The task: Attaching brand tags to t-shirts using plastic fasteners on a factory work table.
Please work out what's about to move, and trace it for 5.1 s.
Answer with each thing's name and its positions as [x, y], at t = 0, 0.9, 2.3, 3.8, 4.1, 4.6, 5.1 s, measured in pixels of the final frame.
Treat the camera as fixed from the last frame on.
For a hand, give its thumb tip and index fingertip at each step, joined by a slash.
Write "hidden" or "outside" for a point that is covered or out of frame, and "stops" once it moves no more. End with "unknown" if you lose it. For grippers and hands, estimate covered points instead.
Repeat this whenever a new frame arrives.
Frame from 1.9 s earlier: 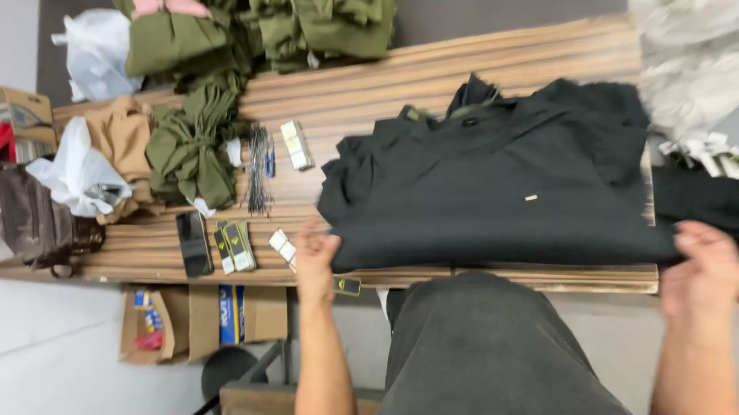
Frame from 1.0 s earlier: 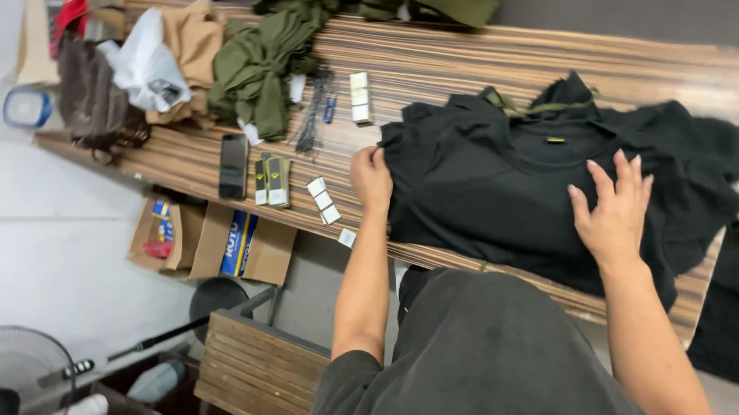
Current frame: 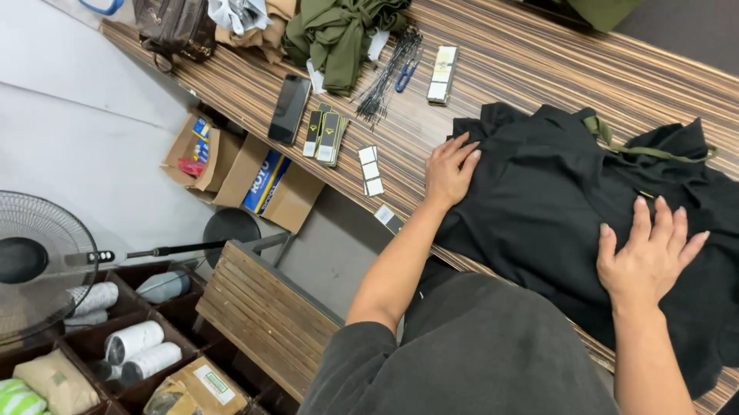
black and yellow brand tag: [391, 220] [391, 220] [565, 216] [567, 217] [547, 209] [560, 200] [547, 216]
white paneled tag: [371, 171] [371, 171] [380, 148] [352, 137] [539, 201] hidden hidden
left hand: [475, 152]/[479, 143] [384, 169]/[359, 167] [374, 152]/[365, 161] [369, 146]/[373, 145] [521, 218]/[528, 208] [398, 151]/[381, 141] [380, 137]/[375, 133]
right hand: [607, 223]/[640, 202] [607, 223]/[639, 201] [574, 215]/[575, 213] [577, 214]/[570, 208] [545, 212]/[538, 199] [570, 202]/[568, 198] [560, 211]/[558, 205]

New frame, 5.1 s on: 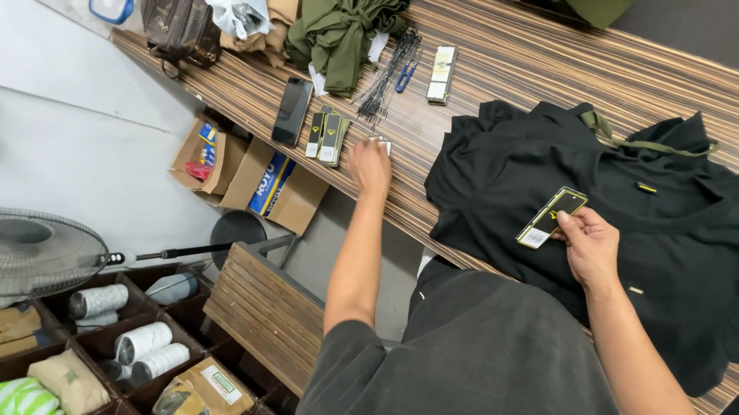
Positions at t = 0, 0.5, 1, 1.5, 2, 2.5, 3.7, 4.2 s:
black and yellow brand tag: [551, 218] [546, 217] [546, 213] [549, 216] [557, 220] [600, 251] [594, 267] [593, 282]
thin black plastic fastener: hidden hidden hidden [370, 84] [376, 98] [541, 177] [610, 245] [612, 246]
left hand: [383, 142]/[378, 139] [373, 86]/[374, 89] [363, 84]/[363, 84] [355, 80]/[354, 79] [391, 112]/[389, 99] [530, 183]/[535, 179] [610, 249]/[608, 247] [605, 247]/[602, 243]
right hand: [562, 213]/[560, 207] [555, 211]/[554, 202] [557, 208]/[556, 200] [559, 209]/[558, 201] [569, 212]/[564, 202] [608, 238]/[608, 237] [589, 260]/[593, 250] [586, 262]/[585, 256]

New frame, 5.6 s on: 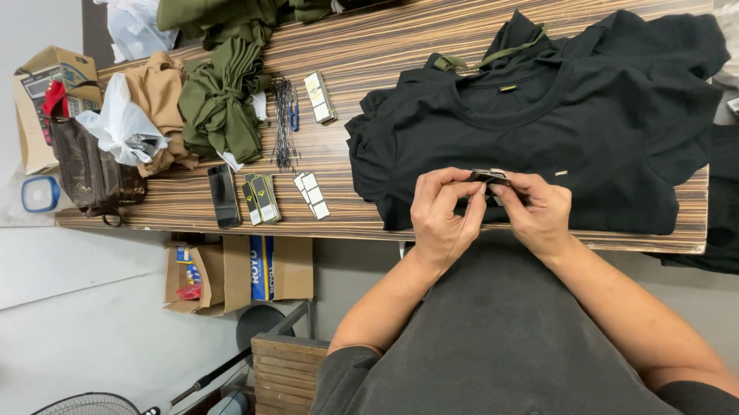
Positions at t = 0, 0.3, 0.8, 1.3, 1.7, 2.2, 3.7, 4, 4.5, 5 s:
black and yellow brand tag: [494, 187] [491, 194] [487, 189] [492, 176] [494, 181] [489, 179] [508, 150] [505, 157] [512, 158] [517, 150]
white paneled tag: hidden [488, 172] hidden hidden hidden hidden hidden hidden hidden [537, 171]
thin black plastic fastener: hidden hidden [464, 203] [442, 244] [459, 201] [481, 147] [488, 118] [490, 109] [504, 103] [504, 101]
left hand: [478, 183]/[476, 185] [470, 186]/[469, 192] [470, 183]/[471, 191] [487, 173]/[480, 173] [487, 165]/[480, 166] [482, 163]/[478, 163] [468, 129]/[468, 123] [473, 102]/[475, 98] [499, 86]/[488, 100] [486, 92]/[482, 94]
right hand: [498, 184]/[499, 177] [505, 182]/[503, 176] [494, 191]/[494, 183] [485, 194]/[494, 168] [485, 184]/[489, 163] [497, 167]/[486, 154] [509, 108]/[508, 112] [506, 116]/[503, 113] [512, 115]/[512, 111] [520, 102]/[523, 99]

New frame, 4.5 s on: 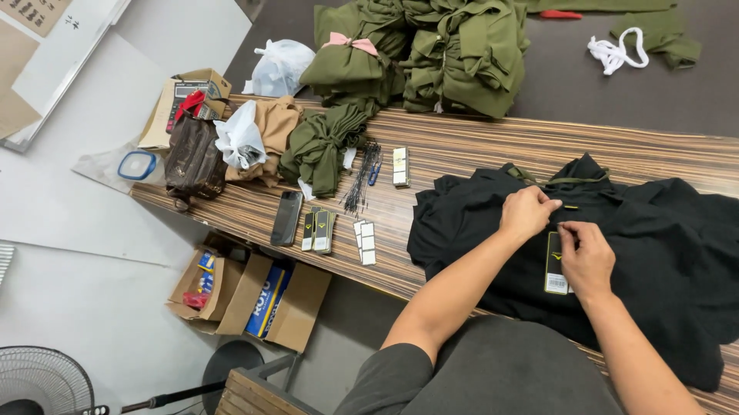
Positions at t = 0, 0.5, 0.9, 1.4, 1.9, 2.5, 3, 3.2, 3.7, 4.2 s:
black t-shirt: [560, 254] [560, 254] [569, 257] stops
thin black plastic fastener: [560, 216] [559, 215] [575, 211] [568, 217] [568, 219] [560, 221] [566, 224] [566, 220] stops
left hand: [558, 201]/[546, 210] [546, 203]/[540, 205] [575, 198]/[559, 199] [561, 205]/[551, 207] [559, 208]/[549, 211] [559, 212]/[549, 213] [563, 211]/[555, 213] [558, 207]/[557, 205] [553, 214]/[551, 210] [557, 216]/[552, 213]
right hand: [565, 228]/[565, 224] [573, 220]/[576, 218] [585, 219]/[583, 216] [587, 219]/[575, 217] [581, 218]/[568, 217] [564, 212]/[564, 215] [564, 217]/[567, 221] [570, 216]/[571, 221] [574, 211]/[570, 219] [579, 210]/[572, 223]

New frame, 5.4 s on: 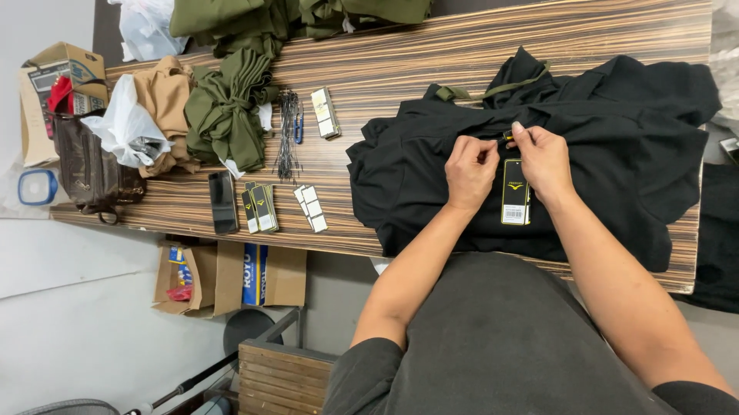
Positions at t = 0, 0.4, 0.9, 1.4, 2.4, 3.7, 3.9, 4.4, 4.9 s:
black and yellow brand tag: [515, 191] [515, 192] [514, 195] [516, 190] [512, 194] [519, 204] stops
left hand: [492, 144]/[493, 144] [500, 143]/[503, 140] [500, 144]/[500, 132] [500, 144]/[494, 132] [526, 132]/[525, 126] [521, 132]/[523, 130] [517, 130]/[520, 133] [516, 131]/[520, 126] [517, 135]/[517, 133]
right hand: [517, 125]/[510, 141] [512, 132]/[522, 142] [507, 132]/[523, 149] [507, 131]/[524, 140] [509, 139]/[515, 139] [516, 155]/[510, 132] [510, 157]/[507, 132] [522, 151]/[506, 131] [533, 125]/[509, 123]

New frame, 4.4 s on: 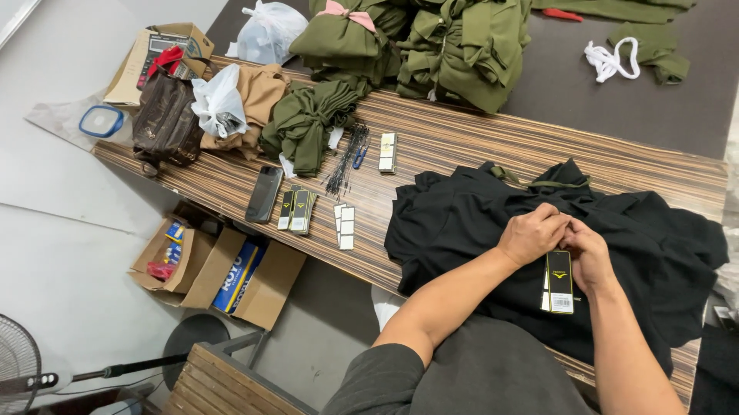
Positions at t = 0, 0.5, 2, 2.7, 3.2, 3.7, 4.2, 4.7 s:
black t-shirt: [551, 262] [551, 260] [538, 261] [538, 261] [538, 261] [538, 261] [538, 261] [534, 270]
black and yellow brand tag: [560, 281] [560, 281] [560, 281] [554, 284] [551, 283] [545, 285] [550, 279] [550, 279]
left hand: [565, 220]/[568, 218] [567, 223]/[566, 222] [564, 224]/[563, 224] [561, 230]/[553, 235] [556, 229]/[555, 235] [555, 235]/[542, 239] [495, 259]/[492, 245] [409, 286]/[397, 276]
right hand: [563, 239]/[553, 218] [577, 222]/[556, 213] [562, 231]/[565, 231] [554, 235]/[563, 232] [559, 236]/[573, 222] [557, 239]/[567, 227] [610, 267]/[633, 258] [644, 367]/[656, 368]

